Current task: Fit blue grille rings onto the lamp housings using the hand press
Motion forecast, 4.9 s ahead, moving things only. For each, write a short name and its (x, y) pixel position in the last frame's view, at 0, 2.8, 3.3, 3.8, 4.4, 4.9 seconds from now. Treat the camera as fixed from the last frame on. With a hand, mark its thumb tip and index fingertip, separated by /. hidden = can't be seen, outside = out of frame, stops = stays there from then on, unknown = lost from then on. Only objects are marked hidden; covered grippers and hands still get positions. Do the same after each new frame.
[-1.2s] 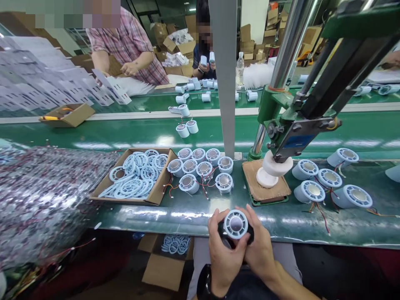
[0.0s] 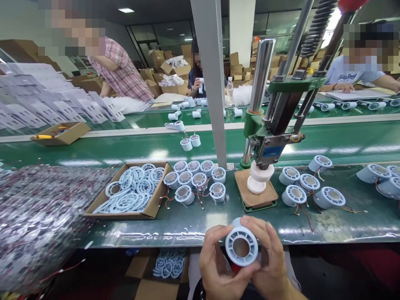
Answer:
light blue lamp housing: (241, 243) (259, 184) (257, 186) (257, 185) (289, 193) (315, 200)
blue grille ring: (241, 247) (275, 184) (260, 182) (261, 181) (293, 190) (319, 197)
light blue lamp housing: (195, 140) hidden hidden (195, 148) (221, 202) (218, 199)
light blue lamp housing: (186, 144) (186, 144) hidden hidden hidden (200, 203)
left hand: (257, 261)/(221, 230) (201, 157)/(188, 141) unknown
right hand: (241, 247)/(269, 225) (345, 52)/(359, 7) (254, 182)/(269, 165) (251, 184)/(266, 167) unknown

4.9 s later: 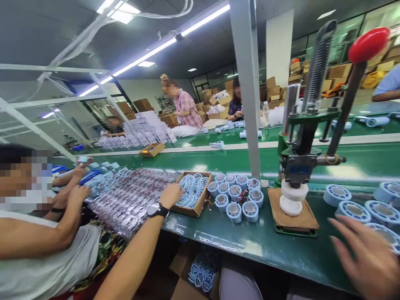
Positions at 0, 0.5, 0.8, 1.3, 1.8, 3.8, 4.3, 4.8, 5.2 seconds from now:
hand press lever with red knob: (351, 92) (351, 92) (351, 92) (351, 92) (351, 92) (347, 94) (366, 98) (395, 103) (327, 115)
light blue lamp housing: (251, 211) (266, 228) (295, 248) (281, 246) (268, 243) (276, 201) (292, 203) stops
blue grille ring: hidden (189, 191) (258, 238) (261, 235) (268, 238) (277, 199) (293, 199) stops
light blue lamp housing: (234, 212) (234, 212) (234, 212) (234, 212) (234, 212) (234, 212) (234, 212) (259, 224) (266, 224)
left hand: (187, 190)/(185, 184) (189, 195)/(191, 195) (253, 250)/(260, 248) (260, 243)/(253, 217) (264, 249)/(259, 220) (285, 209)/(279, 191) (280, 208)/(273, 190) (254, 235)/(267, 221) (202, 192)/(205, 186)
right hand: (321, 235)/(316, 222) (266, 245)/(260, 238) (295, 254)/(293, 250) (282, 253)/(280, 231) (269, 247)/(274, 225) outside/(379, 46) unknown

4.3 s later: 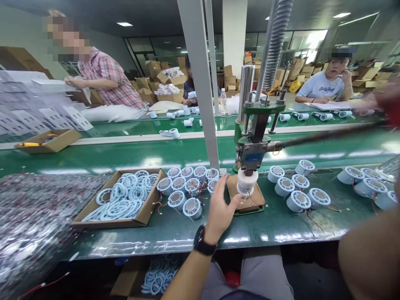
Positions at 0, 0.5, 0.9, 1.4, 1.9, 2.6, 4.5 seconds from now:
hand press lever with red knob: (305, 91) (322, 99) (283, 115) stops
light blue lamp housing: (246, 187) (246, 187) (246, 188) (272, 193) (278, 193) stops
blue grille ring: (246, 183) (246, 183) (246, 185) (273, 190) (278, 190) stops
light blue lamp housing: (193, 208) (217, 215) (224, 214) (224, 214) (223, 211) (245, 223) (237, 221)
blue grille ring: hidden hidden hidden (118, 196) (203, 228) (202, 239) (151, 276)
left hand: (236, 195)/(230, 179) (212, 227)/(225, 211) (147, 196)/(151, 188) (126, 192)/(122, 192) (199, 224)/(206, 215) (210, 257)/(176, 229) (164, 267)/(157, 260)

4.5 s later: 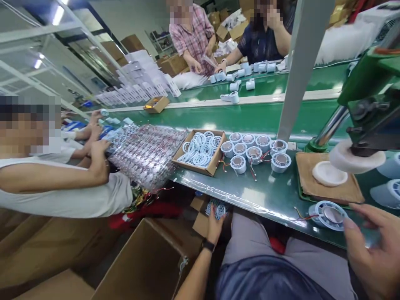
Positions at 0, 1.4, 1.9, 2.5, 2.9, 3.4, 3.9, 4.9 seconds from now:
blue grille ring: hidden (281, 219) (285, 232) (285, 234) (285, 230) (283, 237) (281, 242) (292, 251)
left hand: (224, 209)/(219, 202) (279, 219)/(269, 202) (302, 261)/(272, 207) (291, 254)/(269, 210) (299, 255)/(272, 209) (293, 251)/(267, 218) (292, 260)/(269, 228) (276, 239)/(283, 251)
right hand: (343, 216)/(343, 204) (296, 225)/(285, 210) (307, 224)/(291, 212) (313, 225)/(297, 212) (307, 237)/(297, 217) (304, 251)/(296, 219) (301, 242)/(293, 211) (306, 243)/(298, 206)

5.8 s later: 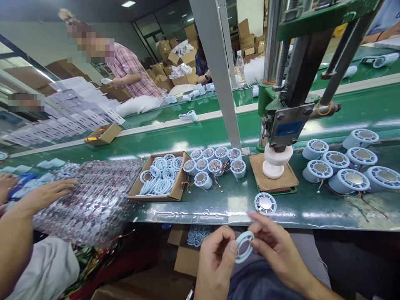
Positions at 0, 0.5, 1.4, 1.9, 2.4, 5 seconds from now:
light blue lamp housing: (265, 204) (265, 204) (265, 204) (265, 204) (261, 207) (275, 166)
blue grille ring: (243, 247) (241, 252) (245, 255) (244, 240) (245, 220) (276, 161)
left hand: (235, 237)/(234, 257) (222, 236)/(233, 258) (241, 229)/(242, 265) (253, 263)/(238, 219) (258, 231)/(239, 205) (193, 166)/(190, 160)
right hand: (249, 240)/(244, 216) (247, 244)/(233, 237) (250, 241)/(234, 243) (243, 230)/(238, 212) (257, 211)/(256, 191) unknown

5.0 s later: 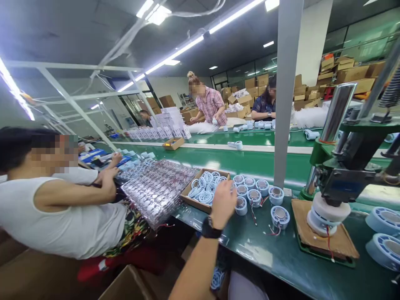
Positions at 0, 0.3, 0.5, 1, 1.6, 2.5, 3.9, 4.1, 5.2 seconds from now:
light blue lamp housing: (323, 220) (323, 220) (327, 222) (393, 250) (372, 222) stops
blue grille ring: (325, 215) (325, 215) (329, 219) (396, 244) (374, 219) stops
blue grille ring: hidden hidden hidden hidden (259, 235) (280, 269) (200, 261) hidden hidden
left hand: (236, 190)/(235, 183) (199, 189)/(197, 183) (201, 192)/(198, 187) unknown

